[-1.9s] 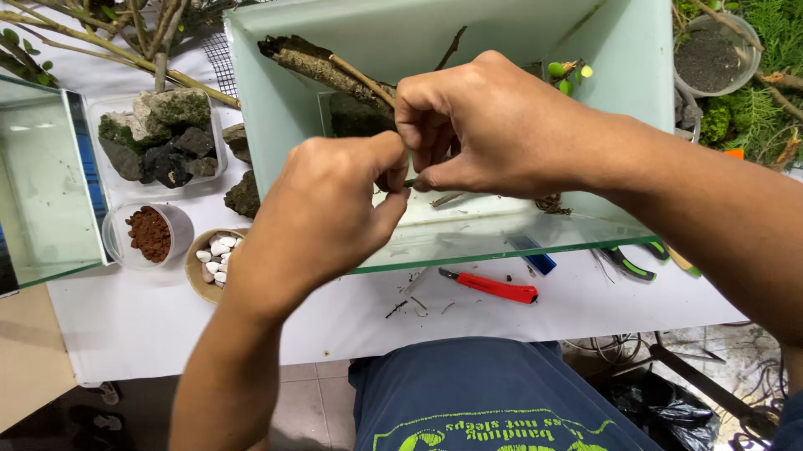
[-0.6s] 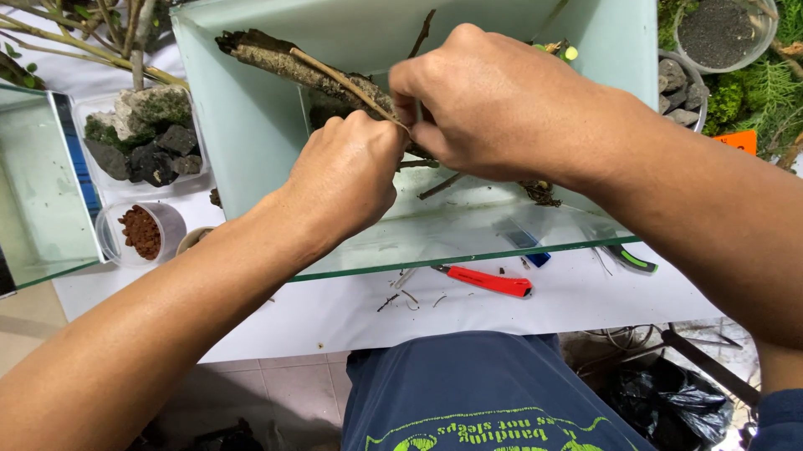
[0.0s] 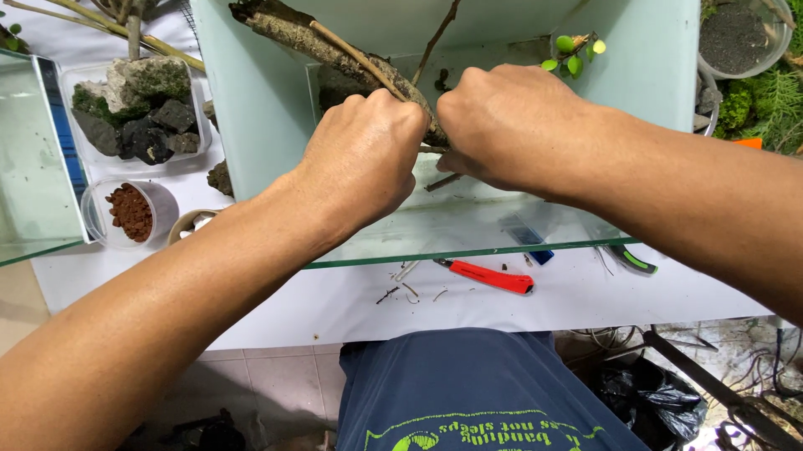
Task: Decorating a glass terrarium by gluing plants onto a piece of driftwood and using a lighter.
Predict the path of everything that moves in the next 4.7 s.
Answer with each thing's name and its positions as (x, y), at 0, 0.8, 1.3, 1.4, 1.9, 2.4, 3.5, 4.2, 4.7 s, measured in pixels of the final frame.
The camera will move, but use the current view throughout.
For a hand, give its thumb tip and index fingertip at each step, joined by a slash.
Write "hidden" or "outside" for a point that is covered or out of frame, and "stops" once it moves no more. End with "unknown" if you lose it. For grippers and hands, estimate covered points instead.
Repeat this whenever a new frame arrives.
small twig cutting with green leaves: (430, 149) (425, 146) (417, 146) (417, 146) (424, 145) (427, 143) (429, 140) (407, 108) (387, 97)
left hand: (372, 159)/(390, 149) (366, 153)/(392, 138) (349, 151)/(374, 132) (353, 153)/(380, 132) (362, 147)/(387, 134) (368, 140)/(397, 124) (370, 132)/(396, 123) (378, 32)/(362, 39) (335, 73)/(351, 53)
right hand: (445, 168)/(488, 143) (443, 161)/(476, 138) (444, 161)/(482, 139) (443, 162)/(481, 138) (442, 160)/(477, 140) (441, 162)/(465, 129) (447, 157)/(478, 137) (424, 85)/(435, 91) (413, 116)/(427, 117)

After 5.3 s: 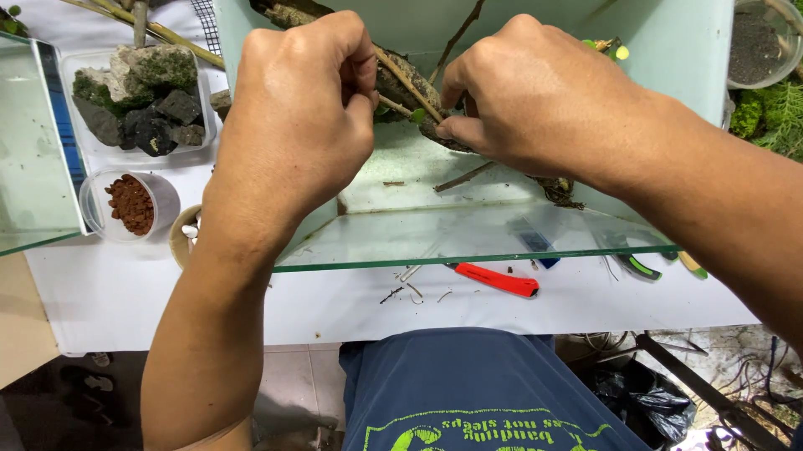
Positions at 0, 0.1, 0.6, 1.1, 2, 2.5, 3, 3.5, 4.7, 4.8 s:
small twig cutting with green leaves: (395, 106) (393, 107) (398, 106) (379, 89) (368, 79) (363, 72) (357, 64) (354, 64) (339, 60) (338, 60)
left hand: (331, 97)/(357, 97) (330, 96)/(357, 99) (335, 97)/(364, 99) (334, 93)/(342, 83) (312, 83)/(328, 68) (312, 67)/(327, 57) (304, 73)/(318, 57) (311, 71)/(327, 51) (357, 77)/(329, 29) (356, 70)/(333, 36)
right hand: (451, 131)/(470, 124) (444, 136)/(468, 124) (419, 151)/(465, 91) (414, 142)/(457, 81) (394, 100)/(459, 71) (385, 100)/(435, 66) (376, 90)/(425, 61) (375, 89)/(422, 59) (368, 80)/(415, 51) (368, 82)/(415, 50)

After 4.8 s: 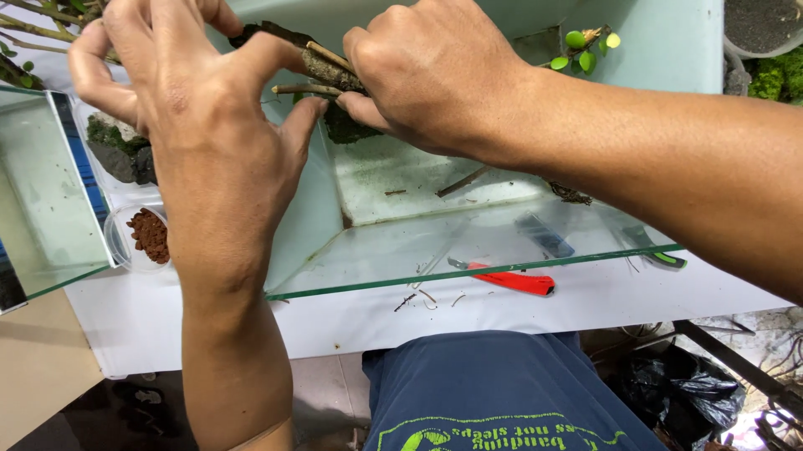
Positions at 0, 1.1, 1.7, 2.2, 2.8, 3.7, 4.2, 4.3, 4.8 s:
small twig cutting with green leaves: (310, 89) (315, 90) (314, 92) (315, 90) (313, 90) (310, 100) (383, 236) (394, 238) (400, 243)
left hand: (326, 98)/(295, 72) (302, 78)/(293, 87) (317, 91)/(302, 74) (311, 81)/(295, 85) (294, 107)/(286, 78) (304, 85)/(307, 87) (380, 228)/(368, 238) (394, 229)/(380, 250) (419, 240)/(392, 247)
right hand: (347, 103)/(390, 66) (348, 104)/(388, 65) (348, 100)/(387, 65) (348, 103)/(386, 65) (349, 101)/(387, 66) (341, 133)/(393, 75) (612, 421)/(617, 387) (557, 308)/(568, 291) (551, 250)/(558, 252)

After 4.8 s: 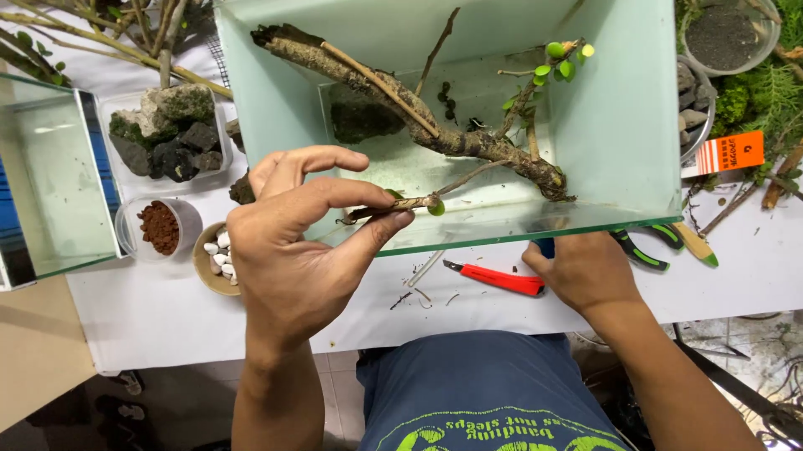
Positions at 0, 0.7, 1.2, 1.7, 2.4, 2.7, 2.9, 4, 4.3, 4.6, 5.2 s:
small twig cutting with green leaves: (397, 205) (387, 213) (382, 166) (392, 167) (386, 166) (385, 169) (385, 170) (366, 157) (366, 158) (368, 157) (375, 161)
blue lighter: (545, 246) (596, 313) (462, 158) (466, 165) (456, 166) (461, 168) (462, 169) (494, 149) (480, 155) (474, 150) (459, 152)
left hand: (414, 205)/(390, 207) (391, 205)/(370, 218) (402, 161)/(368, 171) (415, 165)/(375, 173) (413, 164)/(371, 169) (413, 166)/(369, 177) (413, 166)/(370, 177) (388, 154)/(351, 166) (390, 154)/(353, 167) (391, 153)/(354, 165) (400, 157)/(359, 174)
right hand: (541, 254)/(547, 256) (610, 357)/(524, 255) (460, 119)/(484, 198) (474, 124)/(526, 202) (456, 131)/(530, 192) (469, 129)/(534, 192) (472, 129)/(537, 188) (455, 146)/(445, 71) (441, 148)/(430, 80) (438, 146)/(426, 78) (462, 118)/(458, 153)

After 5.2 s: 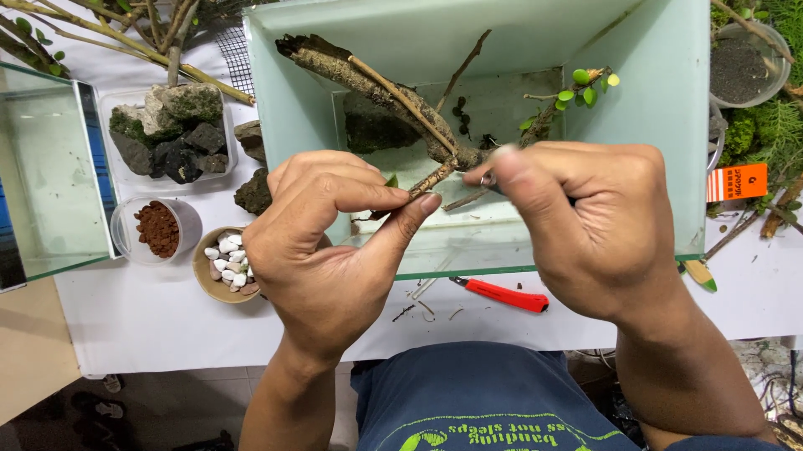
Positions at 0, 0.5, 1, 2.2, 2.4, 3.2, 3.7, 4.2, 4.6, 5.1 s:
small twig cutting with green leaves: (415, 190) (425, 202) (426, 203) (428, 204) (419, 197) (410, 190) (410, 192) (410, 192) (414, 193) (426, 205)
blue lighter: (497, 183) (492, 193) (491, 191) (490, 194) (536, 189) (518, 181) (511, 183) (509, 185) (543, 197) (488, 193)
left hand: (439, 187)/(400, 203) (450, 200)/(411, 212) (451, 201)/(414, 212) (452, 201)/(416, 219) (446, 193)/(406, 209) (435, 187)/(394, 201) (436, 189)/(395, 202) (436, 189)/(396, 201) (437, 189)/(397, 206) (452, 208)/(412, 220)
right hand: (509, 153)/(495, 183) (509, 157)/(577, 219) (510, 153)/(577, 219) (506, 156)/(573, 226) (496, 151)/(523, 196) (483, 182)/(474, 114) (478, 185)/(464, 139) (477, 189)/(460, 144) (482, 171)/(488, 189) (503, 161)/(572, 226)

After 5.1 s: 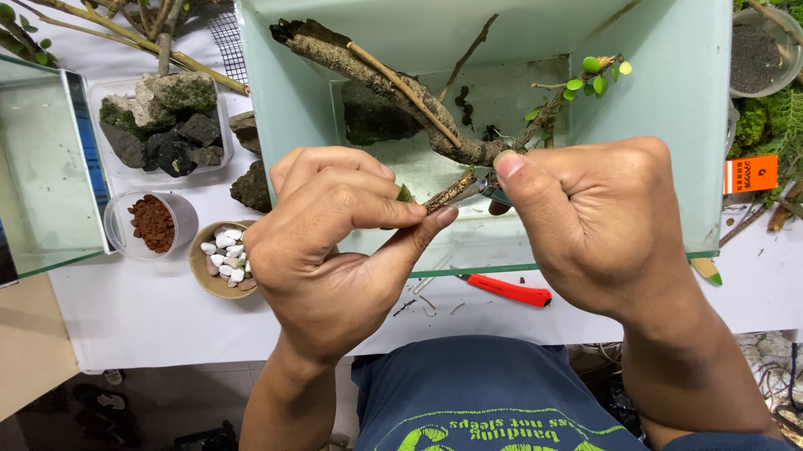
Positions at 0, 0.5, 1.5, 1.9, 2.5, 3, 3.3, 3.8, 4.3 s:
small twig cutting with green leaves: (432, 203) (432, 204) (432, 201) (430, 200) (413, 187) (411, 188) (411, 188) (413, 187) (424, 198)
left hand: (460, 205)/(417, 218) (460, 204)/(418, 218) (458, 203)/(419, 215) (454, 198)/(414, 211) (437, 183)/(398, 198) (436, 183)/(396, 198) (435, 183)/(396, 198) (436, 184)/(396, 198) (454, 196)/(407, 209)
right hand: (513, 155)/(587, 224) (508, 153)/(561, 226) (515, 156)/(559, 235) (510, 145)/(577, 219) (463, 192)/(452, 101) (461, 190)/(462, 122) (462, 188)/(463, 120) (507, 156)/(501, 150) (520, 167)/(509, 167)

